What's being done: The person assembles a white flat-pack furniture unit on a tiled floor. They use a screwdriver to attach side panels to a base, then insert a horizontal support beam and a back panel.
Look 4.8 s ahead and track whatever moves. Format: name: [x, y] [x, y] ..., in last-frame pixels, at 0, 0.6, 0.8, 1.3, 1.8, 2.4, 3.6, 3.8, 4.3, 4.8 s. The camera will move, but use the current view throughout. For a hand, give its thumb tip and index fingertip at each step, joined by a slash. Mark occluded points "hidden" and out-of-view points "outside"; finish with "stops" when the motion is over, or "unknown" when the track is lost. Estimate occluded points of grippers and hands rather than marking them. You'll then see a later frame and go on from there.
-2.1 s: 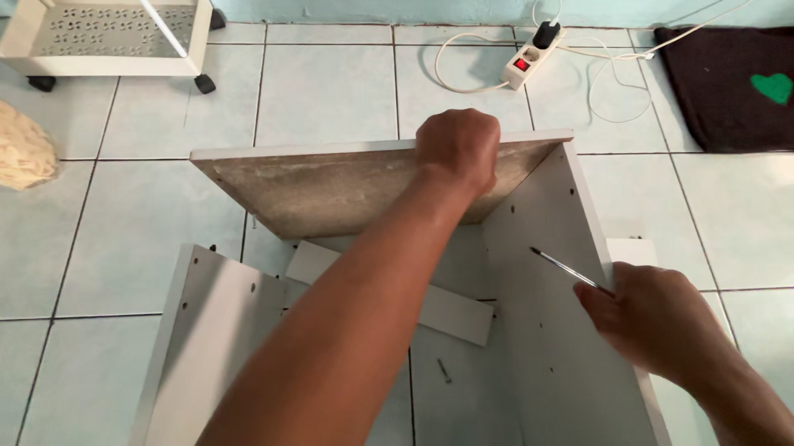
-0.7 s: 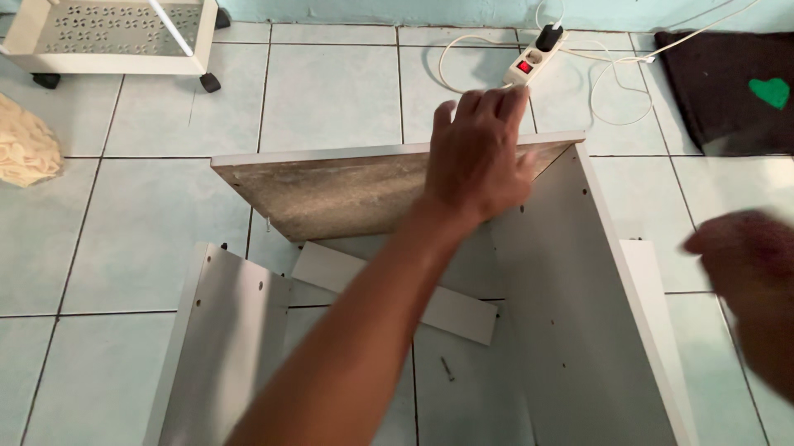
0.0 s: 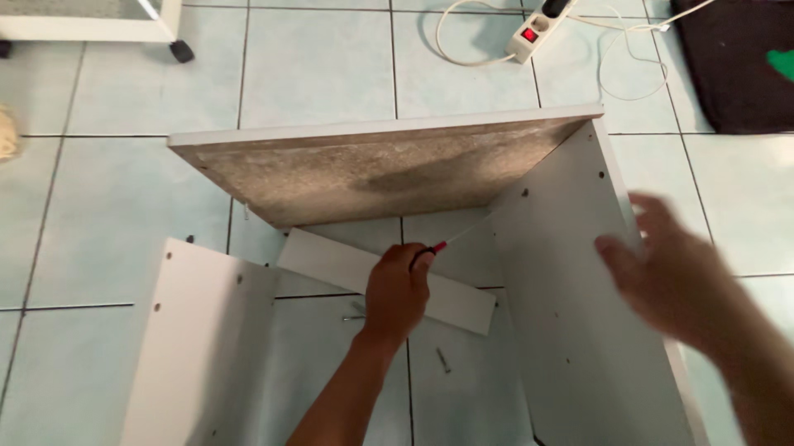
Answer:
red and black screwdriver: [442, 245] [445, 241] [443, 239] [440, 220] [439, 216] [449, 215] [559, 130] [560, 130] [550, 170] [548, 162]
brown chipboard panel: [387, 171] [387, 171] [387, 171] [387, 171] [387, 171] [387, 171] [403, 188] [407, 190] [401, 190] [399, 184]
white side panel: [583, 304] [582, 300] [580, 306] [584, 299] [582, 296] [583, 300] [597, 316] [602, 325] [606, 325] [616, 343]
left hand: [428, 254]/[428, 254] [430, 250]/[429, 250] [428, 248]/[427, 244] [424, 221]/[419, 228] [418, 214]/[415, 227] [416, 227]/[393, 273] [541, 160]/[510, 158] [538, 165]/[512, 156] [509, 192]/[496, 174] [503, 180]/[493, 160]
right hand: [604, 240]/[639, 209] [598, 248]/[620, 239] [601, 258]/[626, 248] [559, 129]/[574, 108] [559, 130]/[579, 96] [589, 232]/[629, 231] [617, 250]/[655, 253] [625, 263]/[663, 262] [632, 266]/[664, 266] [636, 291]/[674, 287]

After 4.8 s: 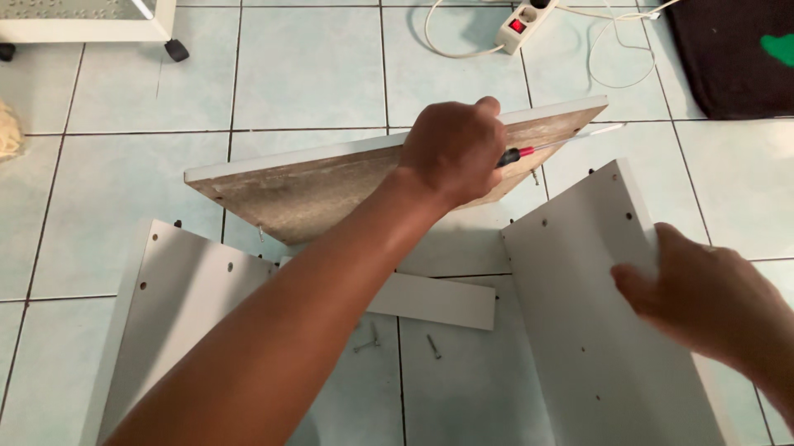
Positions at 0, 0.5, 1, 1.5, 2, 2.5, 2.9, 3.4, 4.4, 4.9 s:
red and black screwdriver: [531, 150] [523, 163] [522, 166] [505, 170] [503, 194] hidden [384, 336] [372, 429] outside outside
brown chipboard panel: [382, 176] [382, 175] [379, 175] [371, 169] [373, 193] stops
white side panel: [174, 310] [174, 310] [174, 310] [174, 310] [174, 310] [174, 310] [174, 310] outside outside outside
white side panel: [602, 328] [598, 330] [603, 333] [575, 334] stops
narrow white support board: [397, 295] [397, 295] [397, 295] [397, 295] [397, 295] [397, 295] [397, 295] [397, 295] [376, 287] [393, 279]
left hand: [487, 170]/[476, 150] [490, 170]/[479, 144] [485, 170]/[471, 149] [480, 172]/[473, 155] [493, 151]/[478, 133] [415, 203]/[373, 160] [65, 347]/outside [147, 377]/[95, 339] [142, 421]/outside [158, 407]/outside
right hand: [622, 276]/[661, 272] [615, 271]/[664, 238] [618, 268]/[673, 221] [623, 234]/[699, 154] [595, 197]/[633, 109] [472, 171]/[489, 176] [396, 222]/[410, 235] [409, 390]/[411, 388] [415, 301]/[418, 257] [429, 287]/[425, 249]

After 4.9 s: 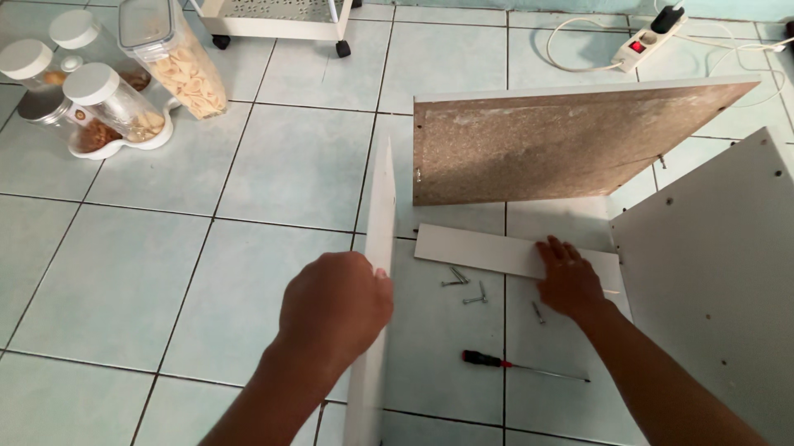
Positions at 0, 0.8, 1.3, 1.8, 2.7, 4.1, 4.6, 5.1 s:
brown chipboard panel: [546, 146] [547, 153] [543, 154] [539, 155] [539, 155] [533, 158] [501, 155] [487, 160]
white side panel: [375, 310] [380, 307] [380, 308] [376, 310] [310, 329] [318, 305] stops
left hand: [383, 273]/[363, 304] [389, 254]/[377, 276] [403, 268]/[370, 282] [410, 267]/[346, 236] [249, 289]/[228, 289] [470, 132]/[463, 98] [405, 209]/[375, 183] [396, 178]/[391, 183]
right hand: [543, 278]/[543, 242] [558, 119]/[571, 104] [555, 133]/[568, 107] [565, 130]/[587, 90] [417, 400]/[422, 373] [635, 139]/[643, 131] [599, 113]/[599, 116] unknown

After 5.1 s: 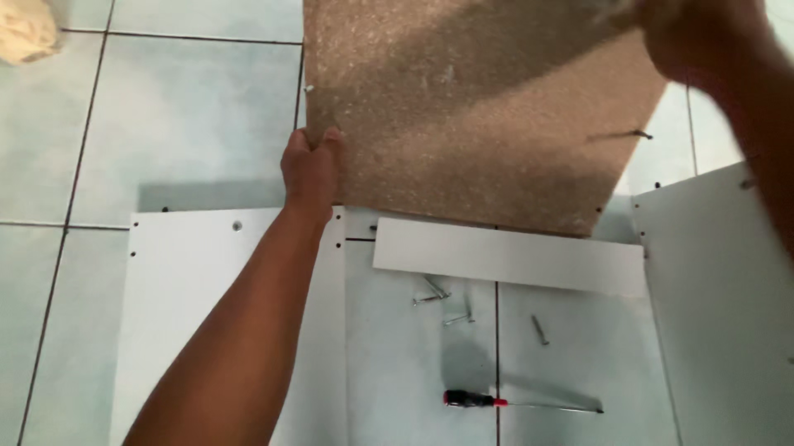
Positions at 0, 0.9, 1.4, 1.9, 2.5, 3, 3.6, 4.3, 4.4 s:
brown chipboard panel: [478, 105] [473, 114] [476, 116] [478, 131] stops
white side panel: [732, 322] [732, 322] [732, 322] [732, 322] [732, 322] [732, 322] [772, 358] [713, 345] [714, 345]
narrow white support board: [509, 256] [509, 256] [509, 256] [497, 271] [498, 282] [497, 293] stops
left hand: [335, 133]/[331, 137] [352, 148]/[325, 138] [352, 143]/[316, 136] [353, 232]/[335, 198] [423, 302]/[426, 241] [709, 352]/[700, 320] [602, 424]/[602, 393] [544, 444]/[549, 395] [546, 445]/[551, 396]

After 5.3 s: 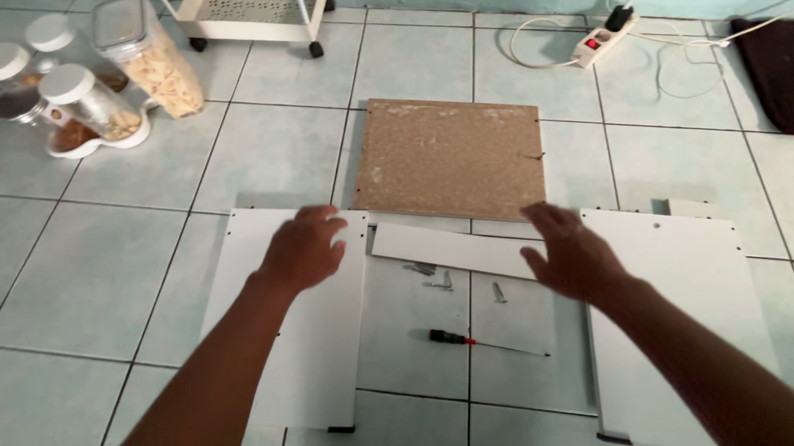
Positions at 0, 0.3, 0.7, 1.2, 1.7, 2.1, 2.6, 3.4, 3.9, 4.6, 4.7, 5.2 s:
white side panel: [292, 316] [292, 316] [292, 316] [292, 316] [292, 316] [292, 316] [283, 323] [272, 310] [311, 295] stops
left hand: [343, 244]/[340, 224] [331, 297]/[321, 289] [308, 283]/[301, 289] [306, 289]/[300, 287] [316, 329]/[289, 274] [272, 324]/[252, 276] [252, 315]/[196, 306] [208, 287]/[172, 311] [282, 269]/[241, 287] [313, 254]/[281, 277] [316, 249]/[286, 272] [317, 247]/[285, 270]
right hand: [525, 253]/[527, 208] [520, 333]/[515, 291] [530, 328]/[529, 287] [537, 318]/[538, 282] [520, 317]/[522, 285] [511, 302]/[513, 276] [355, 344]/[368, 312] [343, 344]/[368, 304] [399, 293]/[405, 266] [479, 278]/[475, 235] [480, 278]/[476, 237] [484, 281]/[480, 239]

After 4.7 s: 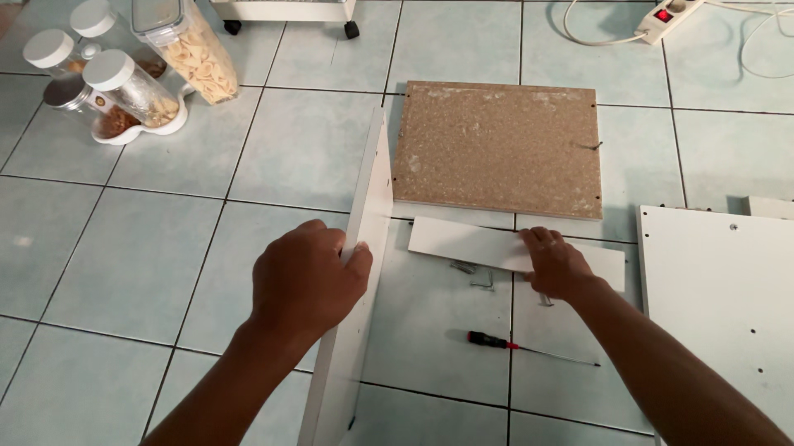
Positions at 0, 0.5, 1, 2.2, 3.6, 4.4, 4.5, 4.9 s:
white side panel: [355, 291] [354, 291] [350, 292] [343, 291] [343, 288] [350, 259] [348, 260] [338, 274]
white side panel: [729, 322] [729, 322] [729, 322] [729, 322] [729, 322] [729, 322] [729, 322] [749, 348]
narrow white support board: [515, 251] [519, 256] [522, 258] [592, 298] [493, 377] stops
left hand: [360, 250]/[329, 274] [360, 247]/[327, 271] [351, 253]/[314, 280] [339, 223]/[314, 228] [340, 221]/[316, 231] [331, 223]/[309, 234] [326, 226]/[301, 235] [320, 227]/[297, 238]
right hand: [527, 279]/[524, 234] [533, 282]/[528, 237] [540, 282]/[533, 238] [608, 335]/[604, 285] [551, 280]/[569, 251] [702, 224]/[747, 204] [755, 273]/outside [785, 374]/outside

